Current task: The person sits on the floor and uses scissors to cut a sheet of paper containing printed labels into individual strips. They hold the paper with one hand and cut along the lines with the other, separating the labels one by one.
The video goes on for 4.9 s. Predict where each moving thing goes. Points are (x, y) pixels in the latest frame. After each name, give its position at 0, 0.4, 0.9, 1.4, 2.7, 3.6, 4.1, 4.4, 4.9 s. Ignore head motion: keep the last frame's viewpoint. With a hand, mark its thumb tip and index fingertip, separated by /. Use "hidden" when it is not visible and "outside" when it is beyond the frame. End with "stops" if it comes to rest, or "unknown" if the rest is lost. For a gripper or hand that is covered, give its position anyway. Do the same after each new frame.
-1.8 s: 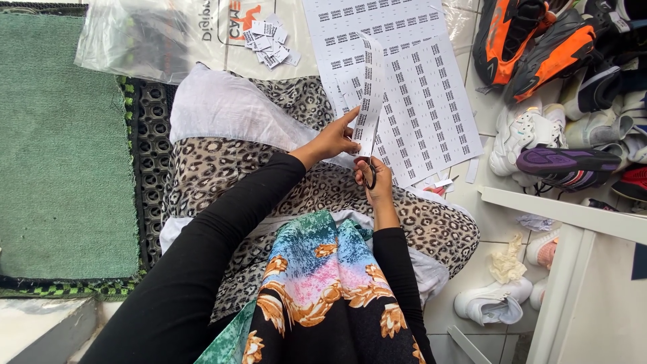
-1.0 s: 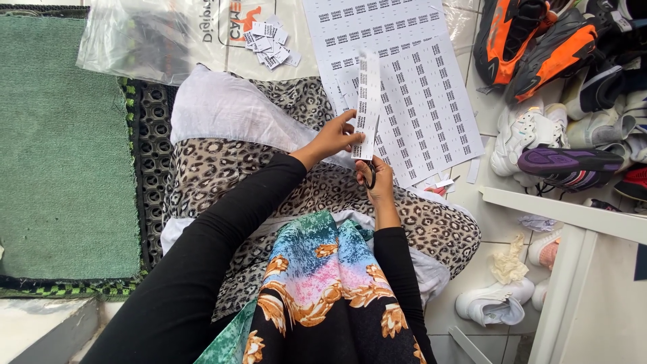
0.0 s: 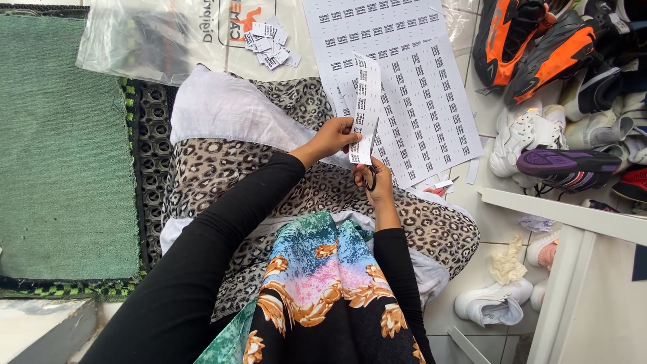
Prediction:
strip of printed labels: (366, 105) (362, 111) (361, 105) (364, 103) (360, 116) (365, 119) (365, 121) (362, 129) (359, 134)
left hand: (359, 137)/(360, 134) (362, 129)/(363, 124) (356, 125)/(357, 121) (357, 129)/(358, 127) (361, 127)/(361, 124) (362, 137)/(361, 138) (362, 140)/(360, 141) (364, 137)/(362, 136) (359, 129)/(360, 129)
right hand: (356, 162)/(359, 164) (352, 165)/(358, 166) (347, 171)/(353, 163) (352, 163)/(356, 160) (351, 161)/(354, 155) (355, 159)/(354, 153) (356, 157)/(354, 153) (359, 159)/(357, 153) (357, 162)/(354, 157)

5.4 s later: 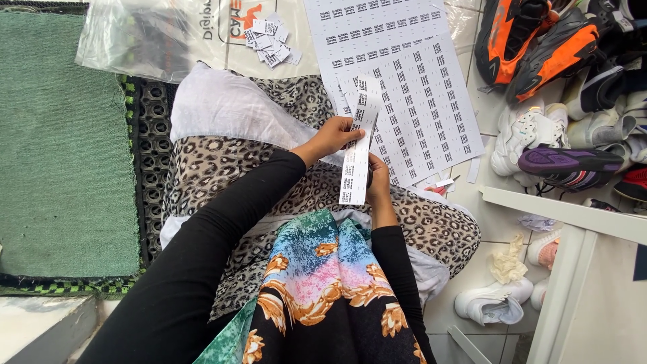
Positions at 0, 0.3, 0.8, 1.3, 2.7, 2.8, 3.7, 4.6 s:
black-handled scissors: (370, 174) (369, 172) (367, 169) (366, 165) (364, 164) (364, 164) (368, 161) hidden
strip of printed labels: (360, 136) (360, 140) (355, 144) (357, 141) (352, 151) (349, 158) (357, 151) (357, 176)

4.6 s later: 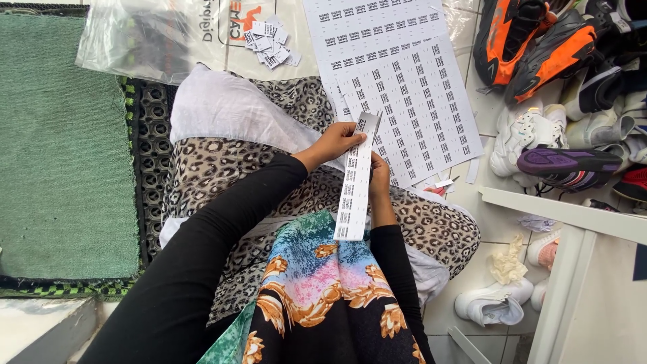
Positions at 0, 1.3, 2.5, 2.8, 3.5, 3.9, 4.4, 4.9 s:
black-handled scissors: hidden (398, 150) (409, 155) (413, 152) (376, 132) (391, 133) (414, 159) (399, 133)
strip of printed labels: (357, 177) (370, 133) (385, 139) (386, 139) (320, 105) (327, 97) (353, 66) (327, 91)
thin white paper offcut: hidden (374, 104) (374, 104) (374, 104) (374, 104) (394, 122) (466, 165) (468, 163)
left hand: (361, 139)/(364, 137) (353, 109)/(351, 106) unknown
right hand: (357, 158)/(357, 153) (373, 158)/(384, 146) (385, 157)/(399, 147) (385, 154)/(400, 145) (354, 134)/(368, 131) (382, 145)/(386, 137) (402, 144)/(412, 146) (379, 134)/(392, 124)

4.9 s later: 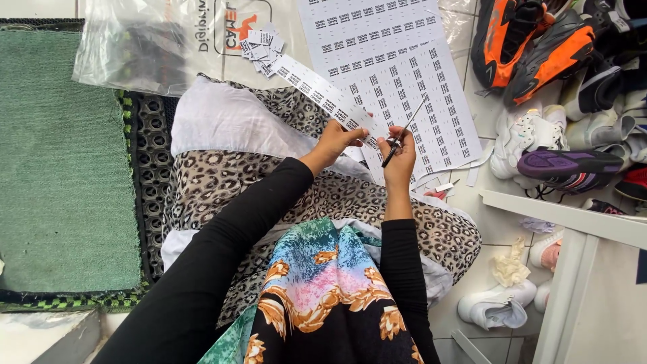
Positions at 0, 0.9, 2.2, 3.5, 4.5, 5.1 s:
black-handled scissors: (399, 138) (375, 156) stops
strip of printed labels: (326, 97) (314, 103) stops
left hand: (369, 134)/(366, 126) (362, 121)/(358, 111) (360, 124)/(357, 116) stops
right hand: (379, 140)/(391, 129) (357, 163)/(364, 152) (351, 165)/(362, 154) (356, 163)/(368, 155) (358, 164)/(369, 151) (352, 165)/(364, 155)

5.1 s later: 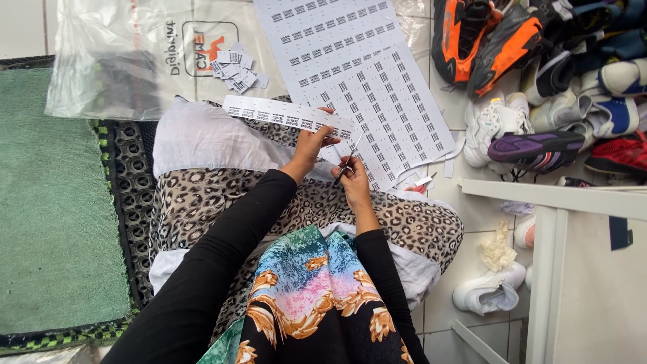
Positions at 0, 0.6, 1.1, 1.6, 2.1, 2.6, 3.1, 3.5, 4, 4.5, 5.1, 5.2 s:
left hand: (333, 128)/(331, 124) (338, 128)/(334, 120) (340, 137)/(334, 130) (340, 142)/(335, 136) stops

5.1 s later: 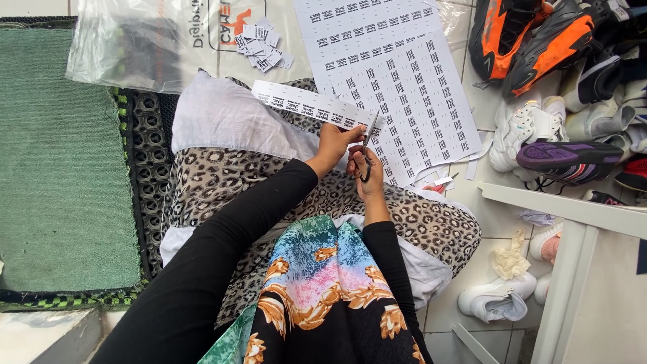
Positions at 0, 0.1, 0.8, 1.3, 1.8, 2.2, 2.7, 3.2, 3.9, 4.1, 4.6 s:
black-handled scissors: (365, 146) (364, 145) (366, 145) (367, 146) (369, 147) (396, 146) (414, 147) (414, 149) (389, 152) stops
strip of printed labels: (316, 108) (317, 108) (316, 107) (316, 107) (317, 104) (301, 94) (380, 93) (400, 131) (358, 86) stops
small single paper label: hidden hidden (377, 130) (377, 132) (369, 134) (363, 135) (363, 135) (363, 135) (363, 135) (363, 135) (364, 130)
left hand: (362, 130)/(357, 130) (362, 130)/(358, 130) (364, 134)/(359, 134) (361, 139)/(355, 140) (361, 140)/(355, 141) (353, 120)/(349, 120) (363, 143)/(369, 138) (361, 135)/(366, 126) (338, 125)/(319, 95) (355, 138)/(360, 117) (358, 131)/(363, 123)
right hand: (356, 150)/(352, 149) (355, 150)/(352, 149) (356, 148)/(353, 150) (357, 148)/(355, 151) (358, 146)/(356, 151) (382, 145)/(383, 146) (393, 142)/(402, 139) (387, 145)/(409, 144) (365, 160)/(389, 158) stops

